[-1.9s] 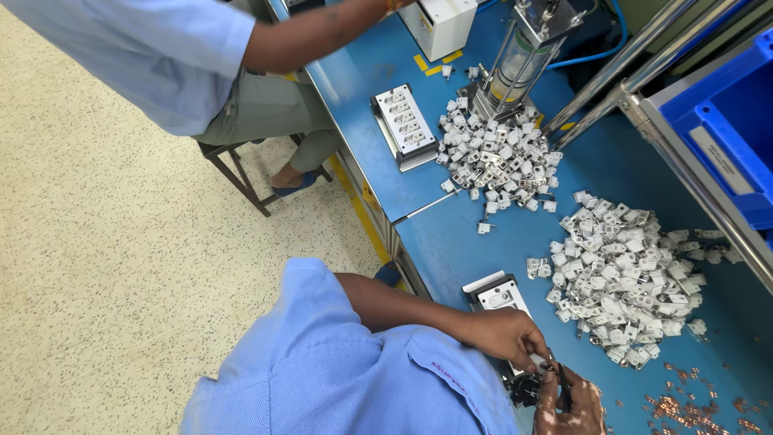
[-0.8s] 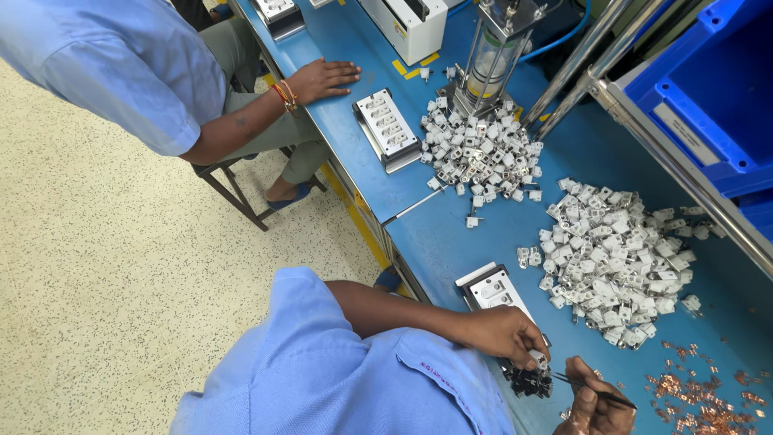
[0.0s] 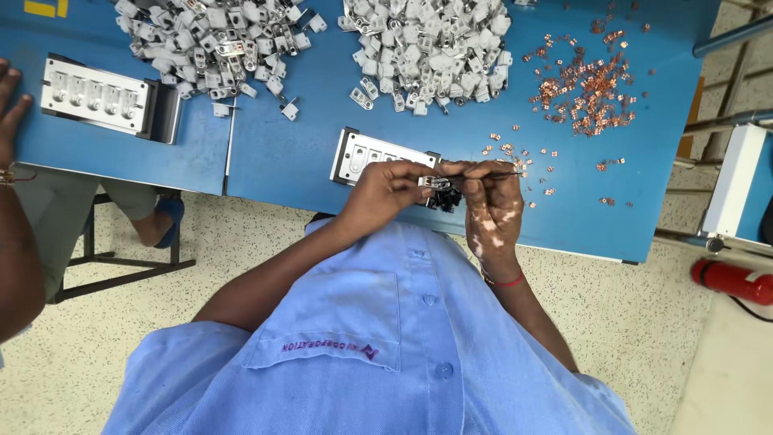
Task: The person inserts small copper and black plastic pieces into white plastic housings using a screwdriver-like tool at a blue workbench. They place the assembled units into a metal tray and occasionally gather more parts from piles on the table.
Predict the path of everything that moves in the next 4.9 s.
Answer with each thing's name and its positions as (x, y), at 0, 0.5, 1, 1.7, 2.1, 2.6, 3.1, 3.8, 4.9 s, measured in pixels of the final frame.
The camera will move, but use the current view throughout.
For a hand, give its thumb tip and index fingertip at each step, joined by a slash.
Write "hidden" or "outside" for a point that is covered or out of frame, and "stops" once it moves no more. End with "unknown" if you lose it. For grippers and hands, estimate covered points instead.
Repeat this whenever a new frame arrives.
black tweezers: (489, 175) (506, 214) (499, 169) (522, 184) (512, 201) (457, 200) (446, 193) (435, 198) (428, 199)
white plastic housing: (431, 182) (406, 179) stops
white plastic housing: (361, 99) (361, 99) (361, 99) (361, 99) (361, 99) (361, 99) (353, 109) (408, 183) (412, 199)
left hand: (426, 193)/(435, 175) (414, 193)/(416, 176) (414, 188)/(420, 169) (455, 204)/(467, 201) (463, 189)/(466, 182) (424, 184)/(425, 178) (366, 124)/(362, 113) (411, 203)/(414, 186) (413, 212)/(414, 194)
right hand: (471, 182)/(471, 174) (501, 211)/(499, 205) (498, 172)/(497, 165) (506, 185)/(510, 187) (492, 197)/(498, 196) (438, 195)/(450, 181) (424, 197)/(426, 193) (418, 195)/(419, 189) (422, 204)/(430, 197)

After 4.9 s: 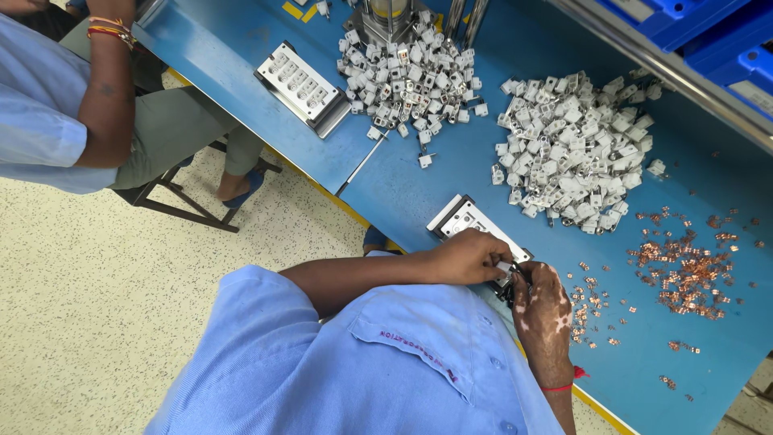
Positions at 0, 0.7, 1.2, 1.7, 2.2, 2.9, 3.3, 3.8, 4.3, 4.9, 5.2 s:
black tweezers: (524, 275) (536, 279) (594, 260) (573, 263) (560, 318) (555, 254) (573, 280) (601, 302) (562, 298) (571, 298) (582, 287)
white plastic housing: (505, 268) (512, 268) (518, 249) (523, 252) (492, 241) (493, 232) (492, 250) (490, 275) stops
left hand: (501, 279)/(508, 264) (506, 282)/(511, 270) (505, 253)/(515, 242) (513, 258)/(524, 247) (491, 253)/(500, 236) (486, 241)/(503, 226) (520, 269)/(522, 265) (556, 287)/(564, 283) (537, 277)/(543, 270) (539, 278)/(539, 269) (519, 198)/(518, 170)
right hand: (517, 276)/(526, 275) (519, 274)/(531, 264) (588, 263)/(588, 256) (564, 264)/(564, 260) (567, 320)/(556, 310) (557, 261)/(559, 258) (556, 280)/(566, 277) (588, 293)/(591, 295) (546, 289)/(557, 278) (552, 292)/(560, 281) (567, 279)/(575, 275)

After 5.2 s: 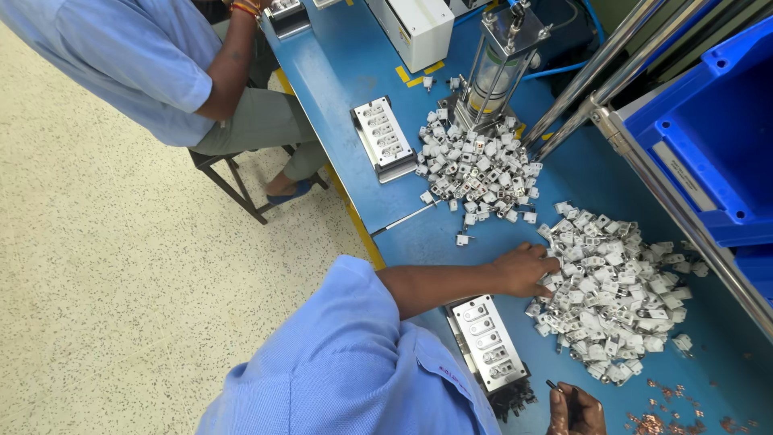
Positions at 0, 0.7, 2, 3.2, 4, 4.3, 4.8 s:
black tweezers: (570, 405) (562, 408) (553, 399) (634, 421) (565, 429) outside outside
white plastic housing: hidden (533, 278) (540, 373) (584, 373) (558, 327) (556, 329) (548, 326)
left hand: (545, 298)/(553, 274) (527, 289)/(543, 275) (531, 380)/(545, 377) (556, 372)/(570, 371) (530, 326)/(545, 319) (528, 327)/(543, 318) (519, 382)/(529, 384)
right hand: (559, 391)/(567, 391) (548, 397)/(557, 395) (543, 387)/(552, 384) (632, 421)/(635, 421) (567, 426)/(560, 419) outside (556, 429)/outside

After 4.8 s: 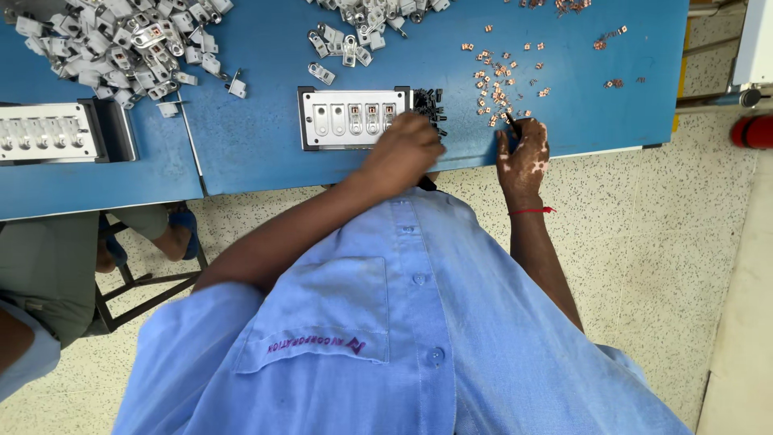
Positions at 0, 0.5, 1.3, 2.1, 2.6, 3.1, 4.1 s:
black tweezers: (513, 127) (513, 144) (450, 159) (443, 185) (444, 170) (442, 148) (475, 126)
white plastic housing: (321, 74) (321, 74) (321, 74) (326, 80) (331, 82) (400, 147) (402, 148)
left hand: (427, 165)/(434, 154) (446, 138)/(459, 125) (416, 161)/(407, 157) (331, 95)/(328, 84) (333, 90)/(329, 78) (408, 158)/(411, 140) (413, 159)/(416, 139)
right hand: (504, 130)/(524, 127) (498, 144)/(503, 143) (423, 165)/(428, 149) (415, 204)/(417, 192) (422, 176)/(419, 164) (423, 149)/(421, 136) (464, 133)/(467, 124)

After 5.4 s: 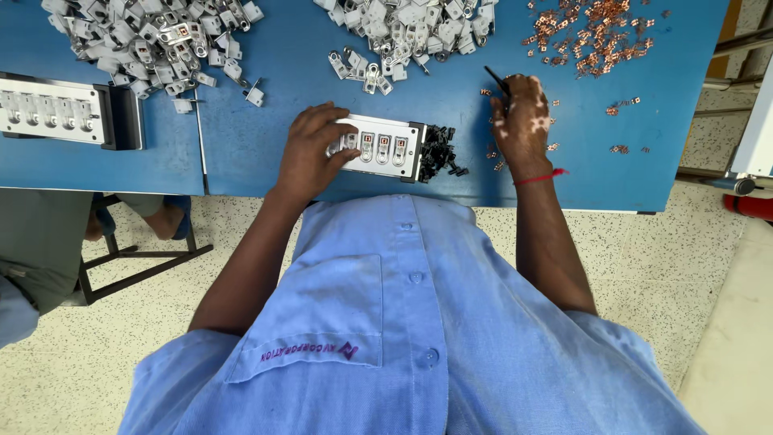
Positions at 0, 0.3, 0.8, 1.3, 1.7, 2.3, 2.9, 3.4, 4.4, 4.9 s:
black tweezers: (498, 82) (493, 86) (535, 110) (511, 163) (457, 164) (461, 183) (437, 168) (448, 151) (476, 168) (489, 165)
white plastic housing: (338, 66) (338, 66) (338, 66) (338, 66) (338, 66) (335, 69) (382, 171) (379, 172) (347, 151) (307, 138)
left hand: (357, 153)/(351, 130) (358, 153)/(351, 129) (431, 166)/(433, 151) (466, 169)/(466, 159) (432, 175)/(431, 169) (350, 75)/(348, 62) (402, 179)/(403, 154) (408, 180)/(414, 161) (373, 157)/(373, 135) (339, 144)/(327, 103)
right hand: (497, 101)/(507, 92) (490, 99)/(499, 98) (504, 115)/(523, 117) (486, 157)/(500, 148) (439, 176)/(448, 159) (434, 195)/(441, 183) (422, 168)/(426, 161) (437, 159)/(438, 150) (465, 173)/(465, 168) (477, 168)/(473, 169)

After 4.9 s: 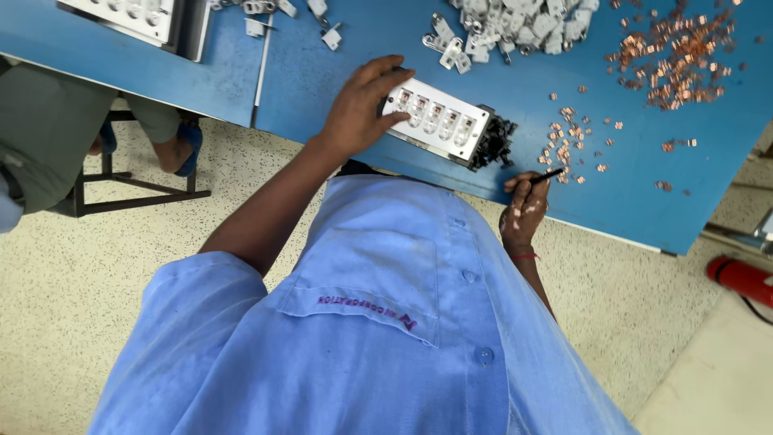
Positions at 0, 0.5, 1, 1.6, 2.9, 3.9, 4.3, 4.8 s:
black tweezers: (539, 179) hidden hidden hidden (608, 74) outside outside (576, 2)
five-slot metal tray: (434, 118) (391, 144) (211, 58) (222, 77) (227, 35) stops
white plastic housing: (464, 130) (415, 152) (254, 79) hidden (271, 51) stops
white plastic housing: (448, 123) (398, 141) (229, 71) hidden (252, 43) stops
white plastic housing: (401, 103) hidden hidden hidden (188, 20) stops
pile of white housings: (522, 27) (522, 27) (522, 27) (522, 27) outside outside outside outside
left hand: (406, 120)/(409, 75) (364, 140)/(401, 99) (210, 62)/(228, 18) (218, 88)/(238, 41) outside outside outside outside
right hand: (527, 178)/(520, 178) (501, 183)/(497, 187) (454, 150)/(454, 154) (514, 188)/(513, 192) (601, 78)/(577, 82) outside outside (565, 20)/outside

